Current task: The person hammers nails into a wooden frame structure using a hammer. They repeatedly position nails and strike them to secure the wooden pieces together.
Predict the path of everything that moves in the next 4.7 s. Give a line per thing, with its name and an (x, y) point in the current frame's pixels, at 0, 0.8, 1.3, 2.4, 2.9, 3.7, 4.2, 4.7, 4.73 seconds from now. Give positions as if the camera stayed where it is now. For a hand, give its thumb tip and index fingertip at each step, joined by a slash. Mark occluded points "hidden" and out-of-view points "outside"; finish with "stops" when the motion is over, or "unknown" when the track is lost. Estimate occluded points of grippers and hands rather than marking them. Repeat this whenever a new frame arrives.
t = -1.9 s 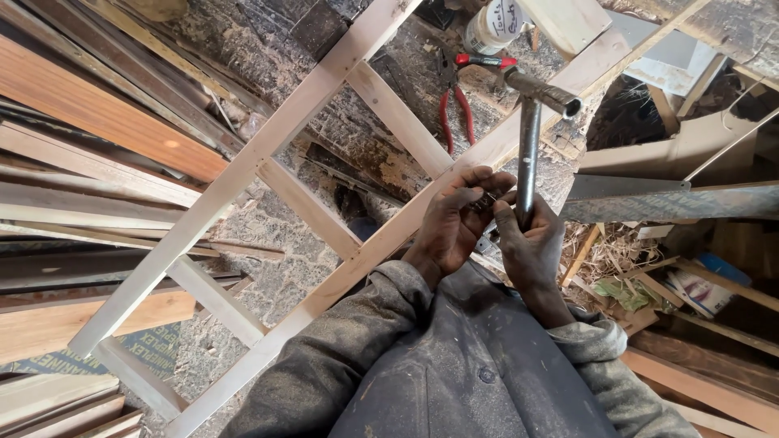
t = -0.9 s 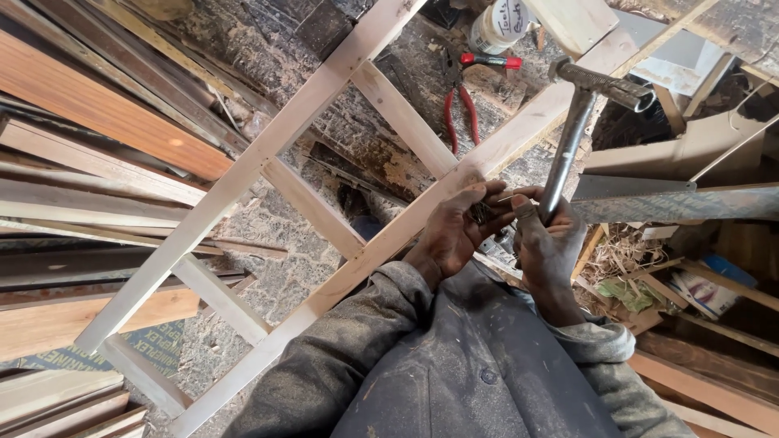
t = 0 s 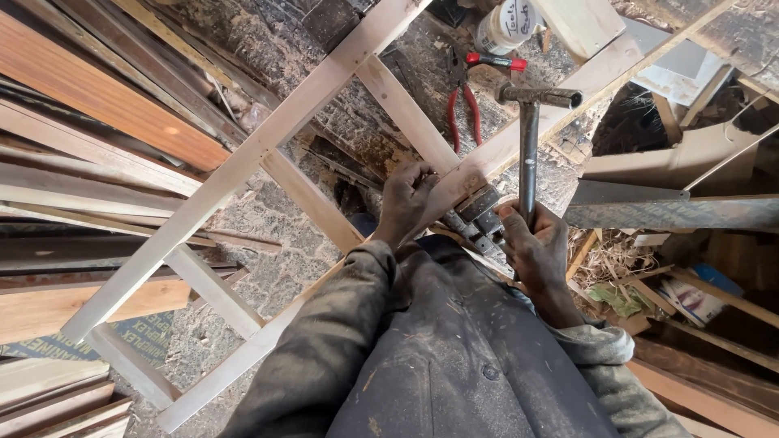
metal pipe hammer: (528, 144) (525, 149) (496, 189) (491, 206) (485, 202) (482, 204) (481, 203) (516, 226) (519, 228)
left hand: (438, 175)/(437, 173) (445, 171)/(445, 165) (447, 174)/(446, 165) (444, 177)/(447, 167) (418, 152)/(418, 167) (418, 155)/(430, 179) (399, 139)/(399, 168) (265, 7)/(253, 20) (262, 8)/(259, 22)
right hand: (505, 206)/(498, 212) (506, 210)/(499, 215) (492, 237)/(495, 249) (508, 249)/(505, 271) (497, 234)/(506, 267) (494, 244)/(509, 267) (490, 242)/(499, 268) (518, 263)/(510, 301) (521, 265)/(512, 303)

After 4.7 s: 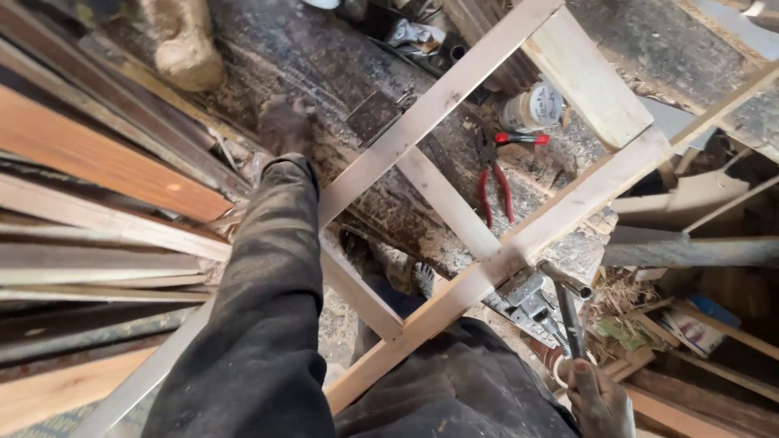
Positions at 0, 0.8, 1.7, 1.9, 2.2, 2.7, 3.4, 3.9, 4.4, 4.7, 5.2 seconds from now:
metal pipe hammer: (568, 316) (572, 284) (560, 304) (547, 298) (527, 296) (524, 296) (521, 295) (678, 346) (579, 285) (576, 290) (561, 286)
left hand: (298, 98)/(293, 109) (458, 274)/(453, 273) (473, 286)/(463, 287) (472, 284)/(465, 285) (471, 280)/(464, 281) (468, 284)/(463, 282) (466, 285)/(462, 285) (465, 285)/(462, 285) (462, 282)/(461, 278) (471, 278)/(467, 275) (477, 276)/(472, 273)
right hand: (578, 359)/(569, 395) (583, 335)/(568, 363) (578, 348)/(569, 379) (567, 344)/(561, 372) (552, 338)/(547, 362) (550, 336)/(547, 361) (546, 336)/(546, 362) (619, 383)/(584, 397) (591, 340)/(568, 365) (590, 341)/(569, 366) (577, 337)/(562, 363)

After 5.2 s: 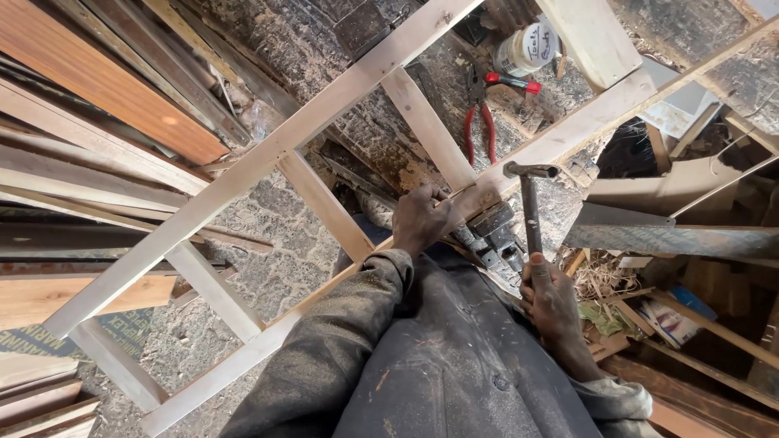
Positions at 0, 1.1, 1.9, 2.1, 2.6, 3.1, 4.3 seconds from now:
metal pipe hammer: (531, 207) (499, 212) (559, 198) (554, 187) (511, 111) (422, 57) (466, 68)
thin metal nail punch: (454, 195) (455, 193) (452, 178) (397, 136) (366, 80) stops
left hand: (453, 203)/(449, 201) (449, 202)/(448, 202) (441, 186)/(440, 187) (402, 137)/(404, 139) (358, 90)/(356, 91) stops
right hand: (539, 255)/(523, 282) (518, 250)/(514, 281) (564, 244)/(539, 275) (561, 233)/(540, 263) (527, 156)/(513, 192) (448, 103)/(450, 136) (484, 107)/(474, 145)

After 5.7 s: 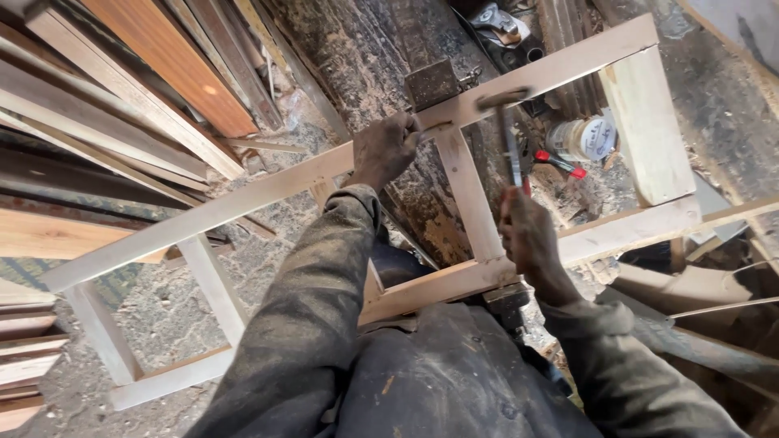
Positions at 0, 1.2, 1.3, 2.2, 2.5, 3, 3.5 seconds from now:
metal pipe hammer: (509, 144) (523, 105) (525, 108) (528, 145) (529, 161) (522, 201) (439, 178)
thin metal nail punch: (433, 128) (426, 129) (427, 125) (438, 126) (429, 110) hidden hidden
left hand: (419, 133)/(419, 134) (412, 138)/(411, 138) (415, 136)/(413, 137) (423, 136)/(422, 138) (421, 125)/(417, 128) (372, 68)/(373, 87) (370, 123)/(381, 141)
right hand: (513, 179)/(502, 215) (529, 165)/(504, 210) (532, 166)/(505, 214) (519, 201)/(506, 221) (531, 207)/(513, 238) (521, 248)/(509, 274) (450, 229)/(447, 233)

